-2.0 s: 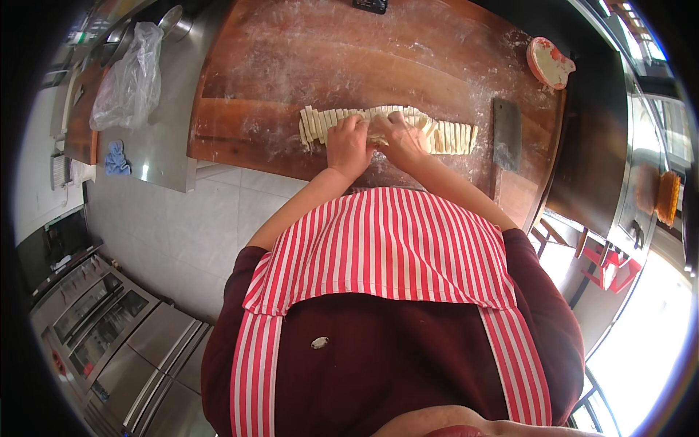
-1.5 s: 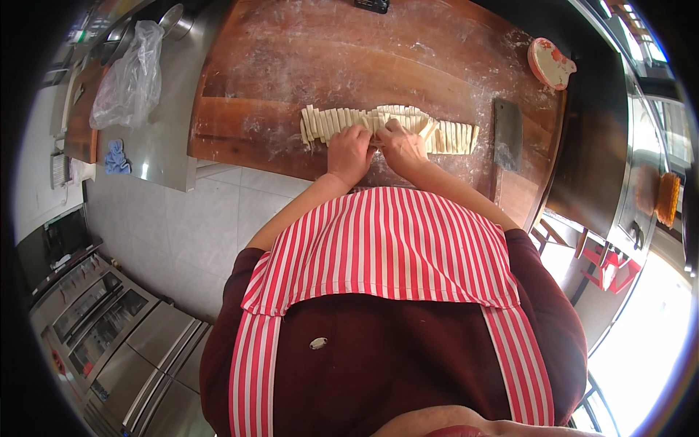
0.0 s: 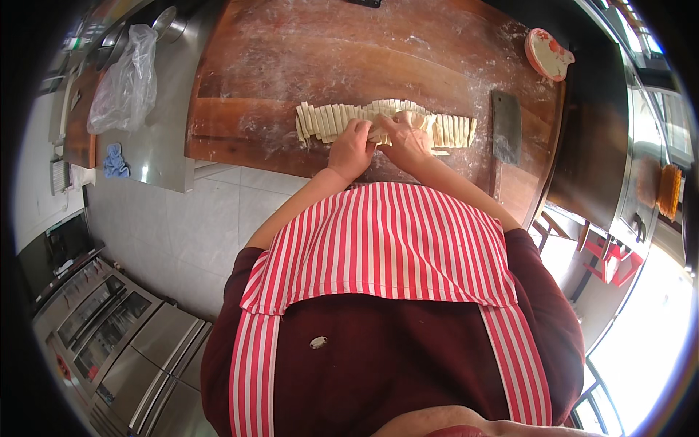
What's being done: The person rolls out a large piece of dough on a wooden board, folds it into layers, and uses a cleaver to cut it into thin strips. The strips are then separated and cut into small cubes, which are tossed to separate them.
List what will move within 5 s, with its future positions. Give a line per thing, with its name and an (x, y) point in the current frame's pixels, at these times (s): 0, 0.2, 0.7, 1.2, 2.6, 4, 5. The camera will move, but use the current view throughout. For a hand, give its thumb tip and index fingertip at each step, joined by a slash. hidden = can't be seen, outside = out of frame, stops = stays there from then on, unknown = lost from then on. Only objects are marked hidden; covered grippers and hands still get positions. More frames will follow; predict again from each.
pale dough strips: (386, 120) (386, 119) (389, 121) (376, 88) (401, 76) (370, 79) (376, 90)
left hand: (373, 142)/(372, 123) (376, 148)/(375, 122) (386, 141)/(380, 115) (386, 63)/(379, 50) (378, 93)/(379, 79) (415, 164)/(429, 147) (364, 100)/(374, 96)
right hand: (385, 142)/(381, 119) (389, 143)/(383, 131) (381, 129)/(383, 117) (419, 58)/(410, 22) (417, 87)/(411, 72) (448, 142)/(452, 136) (463, 97)/(458, 89)

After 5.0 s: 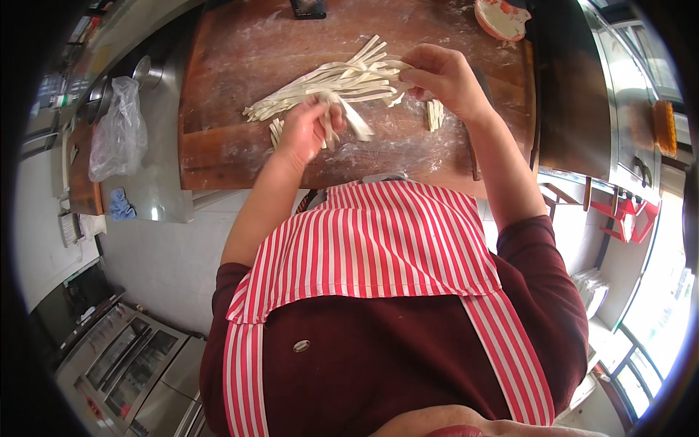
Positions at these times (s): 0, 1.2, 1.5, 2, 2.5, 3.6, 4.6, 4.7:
pale dough strips: (333, 93) (307, 87) (316, 90) (327, 85) (313, 86) (325, 88) (315, 91) (312, 92)
left hand: (323, 104)/(331, 99) (289, 89)/(294, 85) (279, 106)/(285, 85) (276, 104)/(277, 80) (272, 68)/(276, 72) (320, 160)/(315, 145) (248, 127)/(246, 122) (242, 125)/(241, 119)
right hand: (402, 75)/(398, 69) (317, 81)/(329, 89) (331, 86)/(333, 80) (360, 59)/(362, 63) (302, 54)/(297, 48) (454, 82)/(452, 75) (349, 74)/(352, 77) (332, 73)/(337, 76)

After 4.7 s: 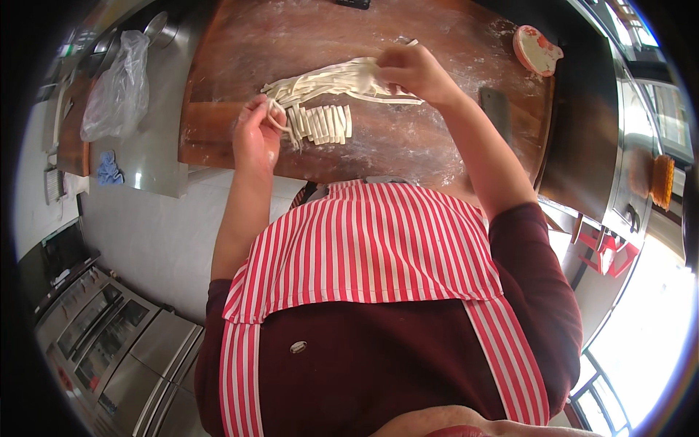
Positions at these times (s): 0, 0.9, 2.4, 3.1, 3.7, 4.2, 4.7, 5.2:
pale dough strips: (341, 84) (335, 92) (337, 88) (321, 92) (354, 79) (340, 78) (360, 80) (345, 82)
left hand: (262, 106)/(262, 99) (300, 121)/(292, 110) (305, 109)/(317, 106) (329, 81)/(328, 67) (342, 93)/(337, 86) (316, 87)/(316, 81) (289, 91)/(318, 67) (271, 115)/(266, 103)
right hand: (376, 72)/(377, 75) (354, 114)/(355, 104) (326, 113)/(324, 110) (265, 66)/(266, 62) (374, 93)/(377, 63) (363, 83)/(357, 75) (424, 85)/(410, 60) (451, 111)/(452, 108)

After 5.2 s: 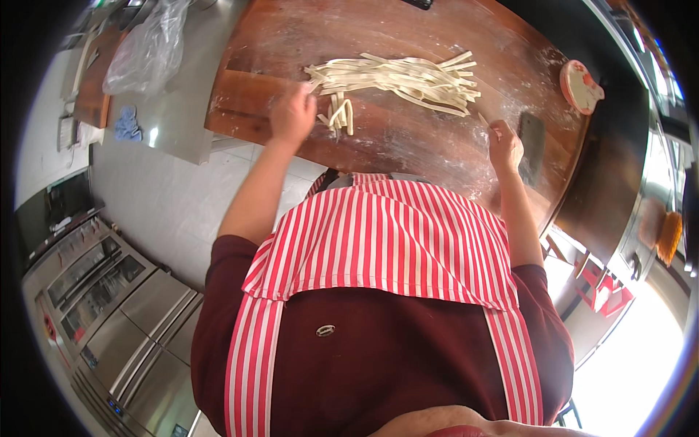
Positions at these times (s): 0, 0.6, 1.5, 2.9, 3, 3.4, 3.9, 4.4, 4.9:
pale dough strips: (393, 80) (393, 80) (386, 77) (393, 81) (392, 81) (398, 77) (403, 83) (404, 116) (402, 111)
left hand: (310, 99)/(307, 86) (346, 116)/(343, 110) (342, 120)/(333, 116) (326, 131)/(323, 126) (325, 129)/(323, 127) (378, 109)/(380, 103) (396, 77)/(393, 53) (398, 123)/(401, 99) (440, 119)/(440, 114)
right hand: (489, 127)/(491, 125) (371, 110)/(368, 86) (413, 95)/(414, 81) (450, 95)/(453, 89) (450, 86)/(453, 81) (387, 116)/(382, 103) (430, 72)/(431, 54) (475, 120)/(479, 106) (510, 182)/(520, 172)

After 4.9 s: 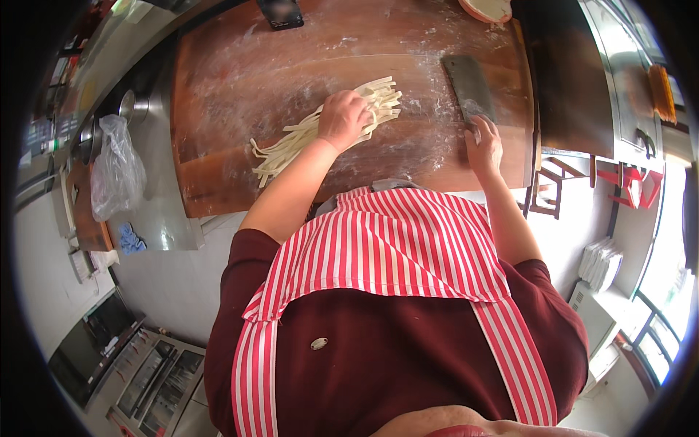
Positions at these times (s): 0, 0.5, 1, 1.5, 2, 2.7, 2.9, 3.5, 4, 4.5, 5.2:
pale dough strips: (324, 126) (327, 124) (326, 123) (327, 123) (322, 125) (321, 127) (321, 127) (327, 129) (326, 132) (320, 138) (318, 139)
steel cleaver: (470, 93) (472, 91) (440, 95) (400, 90) (385, 83) (382, 80) (380, 84) (374, 88) (372, 87) (355, 98) (352, 93)
left hand: (367, 113)/(363, 108) (377, 112)/(378, 91) (382, 111)/(385, 97) (380, 99)/(378, 85) (381, 97)/(385, 88) (370, 101)/(377, 92) (360, 102)/(365, 91) (351, 100)/(358, 91) (352, 108)/(356, 99) (349, 112)/(353, 107) (335, 117)/(339, 109)
right hand: (469, 133)/(474, 118) (473, 142)/(485, 121) (450, 133)/(450, 136) (429, 124)/(433, 121) (425, 119)/(421, 109) (412, 113)/(412, 101) (417, 119)/(414, 106) (408, 123)/(407, 110) (400, 119)/(400, 104) (389, 128)/(387, 115) (376, 124)/(378, 106)

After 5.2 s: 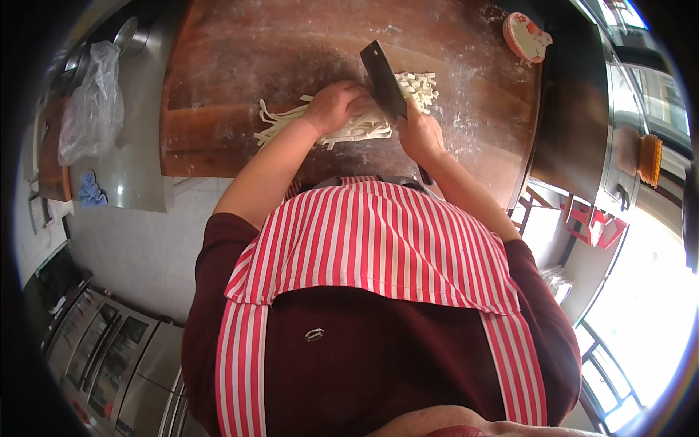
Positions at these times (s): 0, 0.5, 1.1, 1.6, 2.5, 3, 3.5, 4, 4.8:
pale dough strips: (339, 118) (338, 123) (337, 122) (333, 122) (322, 130) (318, 132) (312, 129) (310, 132) (297, 131)
steel cleaver: (384, 82) (374, 105) (368, 110) (361, 107) (345, 112) (336, 120) (342, 106) (327, 107) (315, 108)
left hand: (360, 100)/(365, 93) (357, 105)/(363, 100) (349, 109)/(355, 104) (340, 111)/(345, 101) (328, 116)/(336, 109) (318, 121)/(325, 112) (314, 116)/(320, 107) (312, 123)/(318, 117) (287, 120)/(294, 112)
right hand: (400, 119)/(406, 102) (399, 146)/(400, 134) (392, 149)/(394, 136) (380, 149)/(386, 135) (366, 155)/(368, 142) (361, 163)/(362, 148) (352, 144)/(362, 133) (341, 144)/(347, 135) (332, 146)/(339, 135)

